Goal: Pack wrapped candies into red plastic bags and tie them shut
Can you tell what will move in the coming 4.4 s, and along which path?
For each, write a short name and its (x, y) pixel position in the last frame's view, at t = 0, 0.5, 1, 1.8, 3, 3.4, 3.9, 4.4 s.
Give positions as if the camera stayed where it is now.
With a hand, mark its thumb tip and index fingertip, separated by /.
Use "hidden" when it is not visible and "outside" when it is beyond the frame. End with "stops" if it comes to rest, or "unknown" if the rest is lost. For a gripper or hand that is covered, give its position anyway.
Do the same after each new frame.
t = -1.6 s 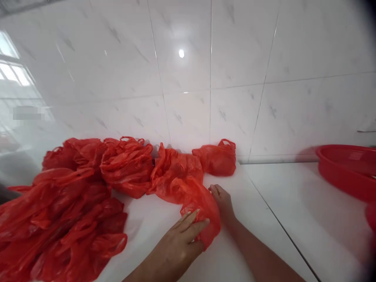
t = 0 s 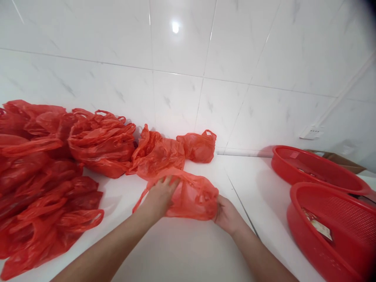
red plastic bag: (183, 197) (192, 208) (191, 212) (194, 208) (190, 201) (189, 198) (195, 198) (193, 198)
red plastic colander basket: (338, 232) (338, 232) (338, 232) (338, 232) outside outside outside outside
handful of wrapped candies: (319, 227) (319, 227) (319, 227) (319, 227) (312, 237) (301, 247) (302, 249) (304, 252)
left hand: (170, 201)/(180, 183) (169, 208)/(183, 189) unknown
right hand: (210, 198)/(204, 197) (213, 231)/(208, 229) (216, 203)/(211, 196) (214, 220)/(205, 192) outside outside outside outside

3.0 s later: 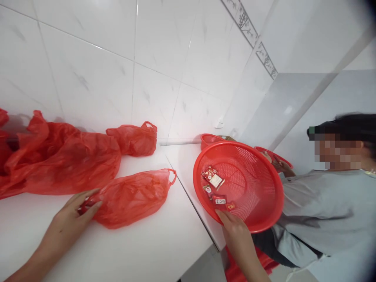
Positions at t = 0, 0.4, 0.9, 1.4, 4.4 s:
red plastic colander basket: (238, 186) (236, 191) (237, 193) (237, 193) (225, 183)
handful of wrapped candies: (215, 186) (210, 195) (210, 195) (211, 196) (154, 177)
right hand: (230, 224)/(217, 211) (233, 224)/(219, 209) (232, 217)/(224, 206) (230, 218)/(223, 206) (154, 186)/(142, 183)

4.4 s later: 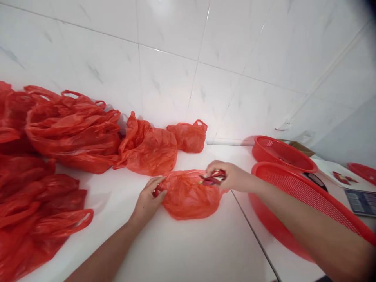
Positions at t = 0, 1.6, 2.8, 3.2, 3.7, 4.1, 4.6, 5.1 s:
red plastic bag: (191, 196) (189, 195) (190, 191) (203, 170) (192, 189) (190, 179) (185, 173) (187, 179)
handful of wrapped candies: (212, 178) (186, 191) (189, 190) (202, 181) (188, 187) (190, 190) (184, 183) (187, 186)
left hand: (166, 189)/(167, 178) (163, 189)/(164, 177) (168, 179)/(164, 166) (168, 128)/(163, 112) (149, 189)/(137, 160) (182, 179)/(178, 175) (169, 159)/(168, 156) (171, 164)/(172, 166)
right hand: (213, 187)/(202, 181) (265, 178)/(272, 181) (220, 181)/(224, 175) (257, 148)/(254, 152) (229, 200)/(226, 175) unknown

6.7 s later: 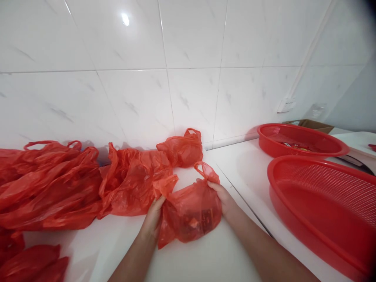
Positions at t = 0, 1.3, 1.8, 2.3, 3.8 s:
red plastic bag: (190, 211) (191, 228) (196, 234) (191, 228) (194, 226)
handful of wrapped candies: (194, 222) (193, 239) (196, 245) (195, 240) (195, 231)
left hand: (169, 194)/(172, 191) (188, 200)/(184, 191) (194, 218)/(190, 192) (175, 195)/(176, 191) (182, 203)/(185, 205)
right hand: (206, 183)/(200, 182) (189, 195)/(196, 207) (188, 190)/(193, 203) (200, 183)/(189, 195) (202, 184)/(199, 183)

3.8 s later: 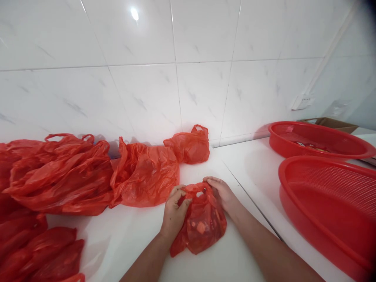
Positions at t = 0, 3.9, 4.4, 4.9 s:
red plastic bag: hidden (125, 165) (125, 165) (121, 142)

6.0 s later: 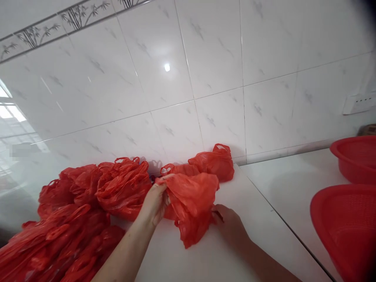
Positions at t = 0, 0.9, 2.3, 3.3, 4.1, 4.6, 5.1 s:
red plastic bag: (195, 219) (223, 198) (223, 217) (216, 218) (211, 248) (209, 236) (209, 235)
red plastic bag: (187, 190) hidden (147, 180) stops
right hand: (215, 212)/(212, 214) (234, 197)/(231, 197) (233, 223)/(230, 217) (227, 231)/(223, 222) (233, 261)/(213, 246) (265, 270)/(248, 257) (274, 274)/(266, 259)

